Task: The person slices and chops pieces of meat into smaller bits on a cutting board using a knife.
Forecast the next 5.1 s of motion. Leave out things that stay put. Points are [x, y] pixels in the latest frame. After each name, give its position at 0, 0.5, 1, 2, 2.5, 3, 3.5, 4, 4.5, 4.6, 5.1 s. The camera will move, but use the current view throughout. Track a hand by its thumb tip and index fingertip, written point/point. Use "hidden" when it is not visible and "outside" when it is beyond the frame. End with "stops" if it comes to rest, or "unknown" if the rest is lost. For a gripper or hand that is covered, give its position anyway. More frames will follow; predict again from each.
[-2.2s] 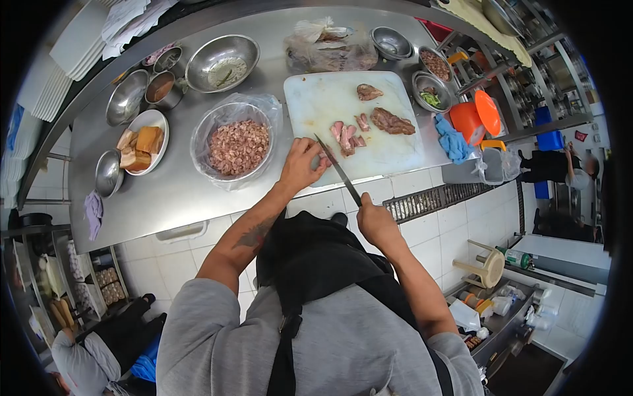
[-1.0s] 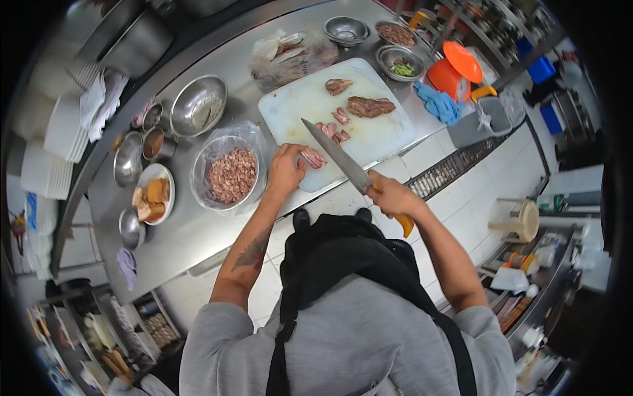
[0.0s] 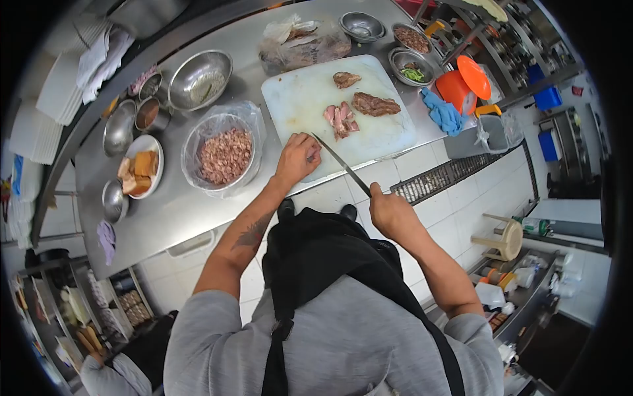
large knife with yellow handle: [357, 179] [351, 181] [345, 179] [344, 178] [340, 177] [339, 179] [338, 181] [335, 183] stops
left hand: [314, 153]/[315, 146] [312, 154]/[314, 147] [311, 156]/[312, 148] [306, 155]/[306, 150] [306, 156]/[305, 152] [308, 157]/[307, 152] [305, 158]/[304, 154] [300, 160]/[300, 153] [297, 166]/[299, 161] stops
right hand: [379, 205]/[379, 196] [370, 205]/[372, 198] [361, 203]/[364, 196] [364, 203]/[366, 196] [362, 200]/[363, 194] [362, 203]/[361, 195] [359, 203]/[358, 195] [354, 201]/[356, 196] [353, 208]/[354, 201] stops

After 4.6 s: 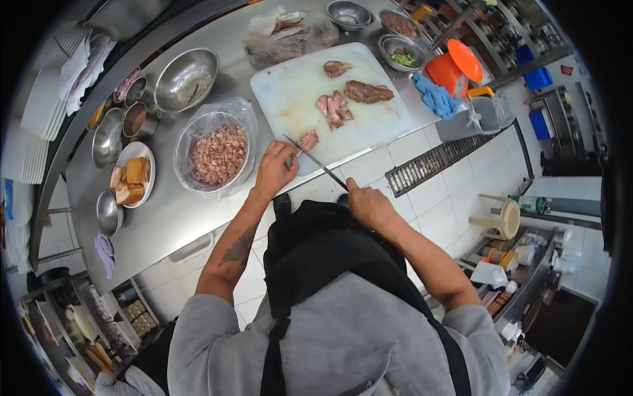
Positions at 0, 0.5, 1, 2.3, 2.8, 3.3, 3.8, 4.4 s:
large knife with yellow handle: [331, 175] [330, 174] [333, 175] [300, 179] [374, 152] [362, 165] [326, 160] [404, 156]
pink meat slice: [307, 143] [308, 142] [307, 141] [240, 138] hidden hidden hidden hidden
left hand: [293, 161]/[295, 155] [293, 159]/[295, 154] [292, 159]/[293, 155] [206, 130]/[196, 119] [290, 129]/[287, 114] [318, 146]/[317, 129] [244, 144]/[245, 134] [324, 98]/[321, 92]
right hand: [357, 197]/[356, 189] [358, 198]/[356, 189] [360, 197]/[357, 188] [325, 195]/[315, 180] [386, 167]/[390, 167] [374, 183]/[375, 184] [343, 177]/[342, 175] [410, 180]/[415, 178]

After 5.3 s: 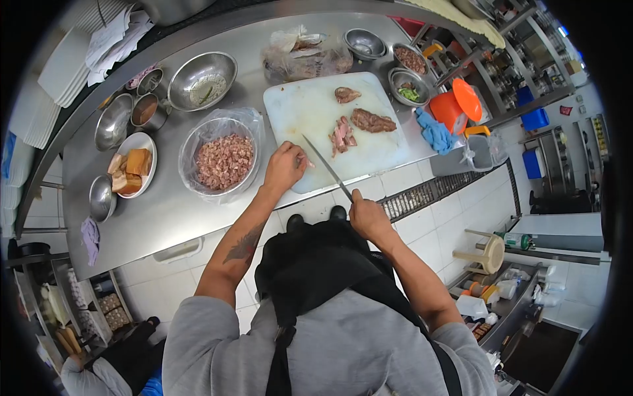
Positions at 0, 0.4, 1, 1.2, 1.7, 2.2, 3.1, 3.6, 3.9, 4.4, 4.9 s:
large knife with yellow handle: [340, 183] [345, 193] [344, 195] [341, 194] [343, 194] [369, 175] [354, 182] [347, 188] [340, 187] stops
pink meat slice: [304, 160] [313, 168] [311, 166] [310, 165] [304, 170] [319, 168] [310, 160] stops
left hand: [303, 159]/[303, 154] [310, 168]/[309, 163] [309, 170]/[310, 165] [308, 171]/[308, 165] [305, 168]/[306, 164] [311, 167]/[324, 160] [309, 165]/[310, 152] [308, 164]/[307, 157] [307, 166]/[307, 159] stops
right hand: [354, 206]/[357, 199] [363, 215]/[366, 210] [363, 219]/[364, 210] [356, 214]/[359, 210] [355, 207]/[357, 202] [372, 186]/[370, 188] [365, 199]/[371, 196] [362, 205]/[367, 203] [354, 208]/[357, 204] stops

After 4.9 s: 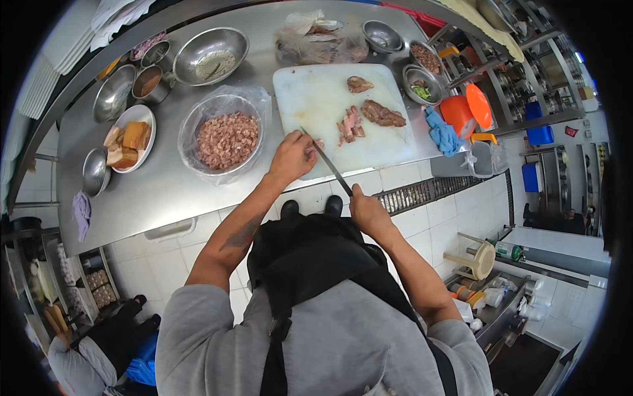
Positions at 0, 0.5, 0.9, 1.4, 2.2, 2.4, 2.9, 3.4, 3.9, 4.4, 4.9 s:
large knife with yellow handle: [340, 178] [342, 181] [340, 181] [338, 179] [334, 179] [355, 179] [319, 171] [369, 165] [396, 168] [361, 183] [346, 177]
pink meat slice: [314, 147] [315, 148] [314, 147] [315, 146] [315, 146] [314, 148] [306, 134] hidden hidden hidden hidden
pink meat slice: [351, 122] [351, 122] [351, 122] [351, 122] [351, 122] [351, 122] [351, 122] [351, 122] [350, 123] [323, 141] [318, 155]
left hand: [311, 155]/[309, 147] [311, 154]/[309, 147] [307, 157]/[306, 150] [306, 159]/[307, 155] [304, 155]/[305, 152] [300, 151]/[300, 144] [305, 131]/[300, 107] [195, 109]/[204, 109] [352, 122]/[347, 119] [319, 141]/[327, 137] [313, 159]/[322, 155]
right hand: [353, 200]/[357, 196] [356, 200]/[360, 197] [353, 201]/[358, 198] [353, 199]/[356, 195] [346, 196]/[350, 193] [363, 193]/[365, 198] [319, 180]/[320, 181] [375, 181]/[381, 179] [396, 189]/[403, 196] [370, 206]/[373, 203] [357, 197]/[361, 196]

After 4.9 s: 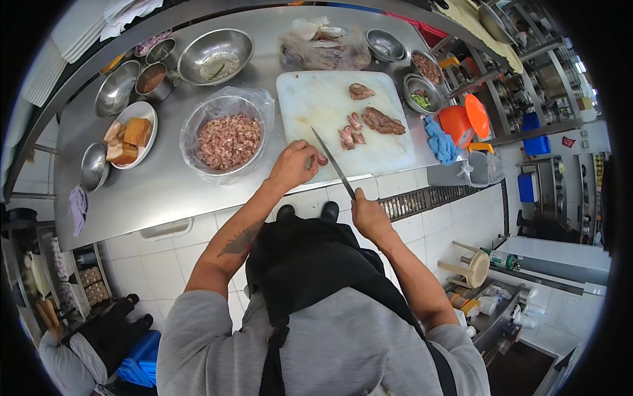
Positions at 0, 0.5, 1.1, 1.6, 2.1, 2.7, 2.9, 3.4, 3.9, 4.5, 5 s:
large knife with yellow handle: [345, 182] [356, 194] [356, 190] [346, 188] [343, 184] [346, 186] [332, 181] [377, 174] [375, 181] [368, 189] [360, 183]
pink meat slice: [318, 159] [319, 162] [319, 162] [319, 162] [319, 159] [318, 159] [319, 158] [320, 154] [330, 149] [324, 155] [322, 156]
left hand: [314, 163]/[322, 160] [318, 163]/[320, 160] [318, 163]/[322, 158] [316, 164]/[319, 159] [313, 160]/[317, 156] [311, 161]/[314, 158] [312, 158]/[315, 155] [311, 161]/[330, 145] [334, 158]/[332, 152] [328, 169]/[329, 152] [328, 162]/[331, 148]
right hand: [356, 203]/[360, 201] [372, 218]/[373, 213] [366, 212]/[374, 207] [356, 208]/[363, 205] [356, 203]/[362, 199] [360, 209]/[367, 206] [344, 197]/[349, 195] [381, 190]/[382, 191] [377, 194]/[381, 196] [373, 205]/[379, 206] [366, 200]/[374, 199]

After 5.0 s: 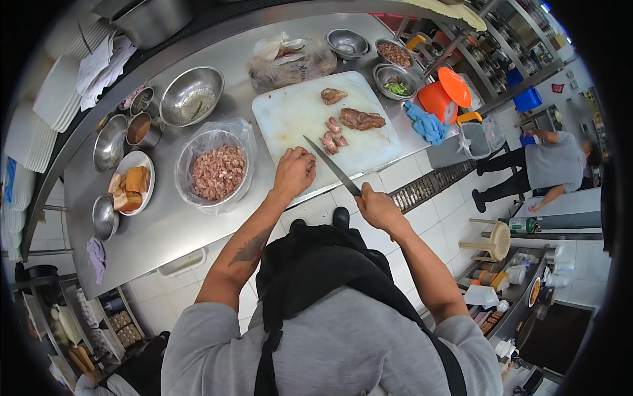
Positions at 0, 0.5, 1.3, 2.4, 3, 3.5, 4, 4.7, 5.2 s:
large knife with yellow handle: [348, 184] [346, 183] [341, 195] [341, 192] [338, 192] [337, 194] [329, 183] [334, 188] [331, 191]
left hand: [315, 171]/[314, 157] [310, 169]/[306, 156] [305, 169]/[305, 165] [304, 171]/[305, 165] [304, 172]/[305, 167] [301, 175]/[300, 170] [300, 172]/[300, 166] [296, 175]/[295, 170] [296, 179]/[294, 176]
right hand: [358, 199]/[366, 196] [354, 198]/[362, 195] [354, 214]/[360, 212] [358, 209]/[363, 206] [358, 214]/[361, 208] [351, 210]/[357, 207] [345, 198]/[351, 194] [349, 203]/[355, 199] [350, 207]/[355, 203]

